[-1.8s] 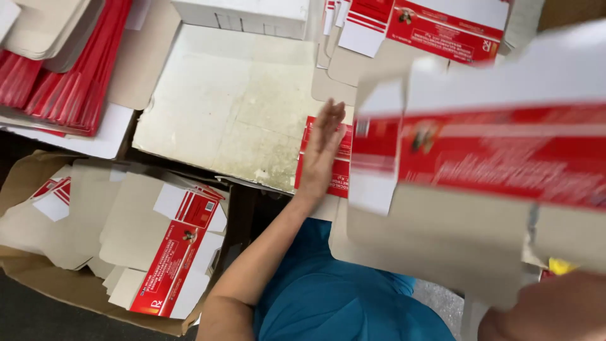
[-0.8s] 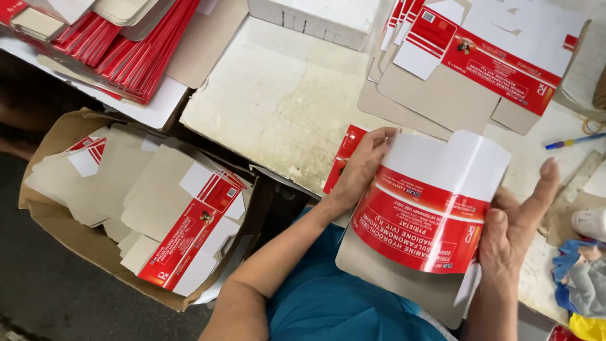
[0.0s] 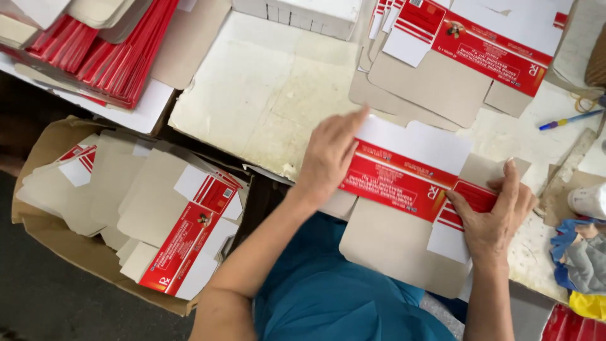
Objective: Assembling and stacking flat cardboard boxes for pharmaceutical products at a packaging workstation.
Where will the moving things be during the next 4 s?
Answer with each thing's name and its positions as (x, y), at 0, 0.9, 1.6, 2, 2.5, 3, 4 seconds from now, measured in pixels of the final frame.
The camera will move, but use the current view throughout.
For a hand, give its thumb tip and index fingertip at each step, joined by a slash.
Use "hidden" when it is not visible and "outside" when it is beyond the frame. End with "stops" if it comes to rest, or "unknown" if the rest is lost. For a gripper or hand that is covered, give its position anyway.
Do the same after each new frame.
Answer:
red and white printed carton: (417, 194) (413, 214) (416, 211) (412, 210) (427, 215) (442, 226) (444, 238)
left hand: (359, 149)/(354, 104) (390, 205)/(382, 152) (386, 206)/(377, 152) (391, 206)/(376, 154) (395, 204)/(370, 177) (451, 173)/(503, 142) (455, 217)/(447, 206)
right hand: (449, 194)/(512, 164) outside (532, 217)/(525, 201) (541, 218)/(535, 208) (411, 187)/(394, 165) (514, 230)/outside (474, 218)/(489, 153)

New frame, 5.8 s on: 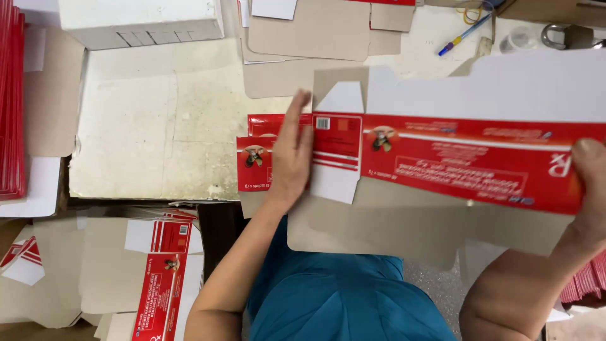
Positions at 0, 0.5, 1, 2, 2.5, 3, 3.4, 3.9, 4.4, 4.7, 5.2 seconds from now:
red and white printed carton: (440, 166) (369, 179) (335, 170) (353, 170) (354, 172) (359, 174) (346, 187) (367, 193) (386, 205) (363, 199) (345, 179)
stack of folded red cartons: (267, 131) (267, 131) (267, 131) (267, 131) (267, 131) (267, 131) (267, 131) (267, 131) (267, 131) (267, 131) (347, 156)
left hand: (307, 123)/(294, 89) (303, 132)/(312, 101) (280, 152)/(254, 108) (326, 179)/(281, 129) (325, 179)/(279, 133) (331, 178)/(286, 149) (337, 165)/(353, 131) (382, 191)/(371, 178) (384, 199)/(376, 197) (357, 177)/(348, 171) (338, 168)/(329, 93)

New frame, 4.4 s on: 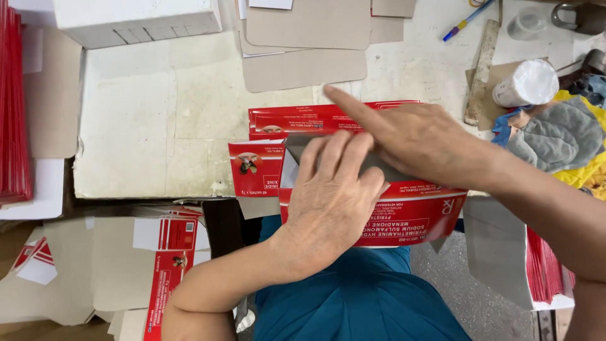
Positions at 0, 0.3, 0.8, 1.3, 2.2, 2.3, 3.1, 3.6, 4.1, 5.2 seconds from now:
red and white printed carton: (374, 199) (351, 194) (334, 177) (339, 169) hidden hidden hidden hidden hidden hidden
stack of folded red cartons: (303, 128) (303, 128) (336, 153) (340, 154) (367, 126) (367, 125) (303, 97) (313, 109) (297, 118) (323, 146)
left hand: (373, 192)/(365, 191) (346, 172)/(336, 167) (328, 164)/(316, 90) (318, 185)/(317, 128) (338, 156)/(322, 126) (333, 153)/(318, 121) (244, 151)/(152, 56) (258, 158)/(206, 117) (256, 171)/(179, 101) (344, 122)/(335, 99)
right hand: (374, 142)/(346, 82) (416, 135)/(411, 81) (356, 153)/(368, 72) (376, 180)/(366, 95) (407, 103)/(401, 59) (405, 112)/(409, 56) (408, 139)/(439, 12) (421, 134)/(469, 31) (414, 137)/(466, 29) (365, 96)/(374, 19)

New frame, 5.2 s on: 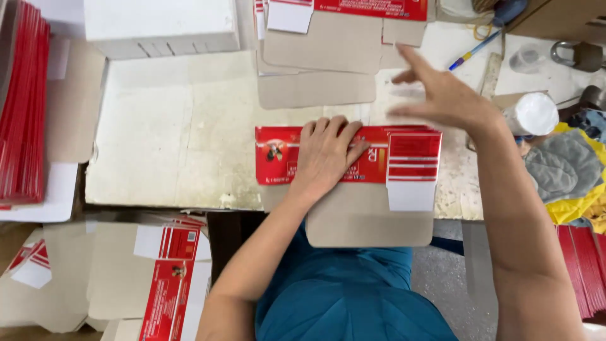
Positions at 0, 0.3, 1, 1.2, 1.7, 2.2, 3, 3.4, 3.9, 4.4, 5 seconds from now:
red and white printed carton: (341, 24) (344, 9) (370, 159) (374, 171) (445, 193) (374, 187) (366, 181) stops
stack of folded red cartons: (350, 170) (356, 178) (374, 236) (390, 239) (268, 140) stops
left hand: (367, 145)/(358, 122) (369, 157)/(362, 132) (348, 146)/(343, 117) (324, 136)/(320, 106) (333, 143)/(329, 114) (288, 134)/(306, 127) (309, 166)/(293, 130) (329, 186)/(295, 140) (327, 184)/(291, 140) (329, 185)/(293, 142) (334, 180)/(295, 156)
right hand: (387, 120)/(399, 46) (353, 71)/outside (444, 151)/(489, 92) (459, 136)/(521, 90) (567, 152)/outside (427, 150)/(468, 103) (391, 163)/(439, 113) (469, 136)/(487, 106) (500, 138)/(506, 117) (472, 153)/(451, 141) (328, 163)/(303, 135)

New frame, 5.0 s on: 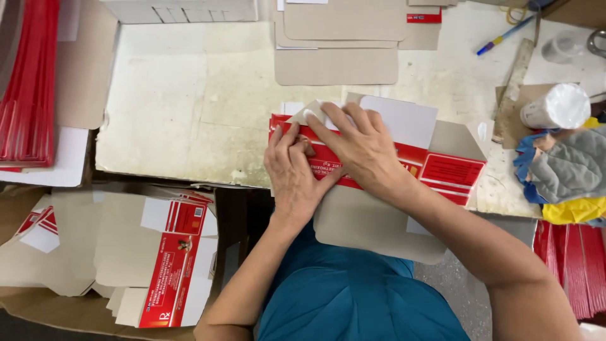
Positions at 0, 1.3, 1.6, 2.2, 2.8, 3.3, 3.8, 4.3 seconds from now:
red and white printed carton: (379, 170) (414, 254) (415, 244) (386, 180) (361, 174) (290, 189) stops
red and white printed carton: (350, 17) (350, 17) (350, 17) (350, 17) outside (392, 154) (471, 186) (458, 219)
left hand: (344, 169)/(306, 142) (400, 204)/(384, 204) (395, 182)/(381, 173) (365, 145)/(361, 117) (371, 141)/(359, 112) (363, 146)/(362, 134) (323, 130)/(317, 92) (308, 117)/(320, 111)
right hand: (339, 151)/(315, 121) (380, 154)/(358, 81) (414, 160)/(396, 93) (424, 120)/(442, 83) (353, 69)/(348, 4) (438, 196)/(439, 144) outside (581, 182)/outside

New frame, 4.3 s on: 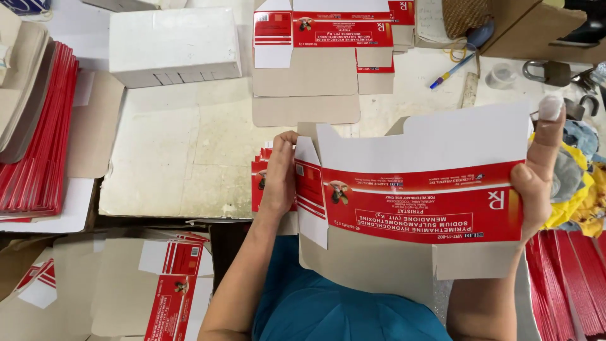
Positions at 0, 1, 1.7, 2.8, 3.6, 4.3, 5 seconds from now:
red and white printed carton: (412, 204) (368, 209) (347, 188) (355, 191) (354, 189) (347, 193) (353, 201)
left hand: (292, 143)/(302, 138) (298, 186)/(316, 185) (286, 175)/(258, 135) (326, 205)/(289, 159) (327, 204)/(286, 159) (329, 200)/(291, 180) (361, 159)/(368, 124)
right hand: (516, 173)/(544, 117) (443, 174)/(468, 132) (382, 183)/(419, 139) (510, 150)/(502, 132) (459, 162)/(458, 160) (344, 178)/(314, 173) (432, 178)/(533, 140)

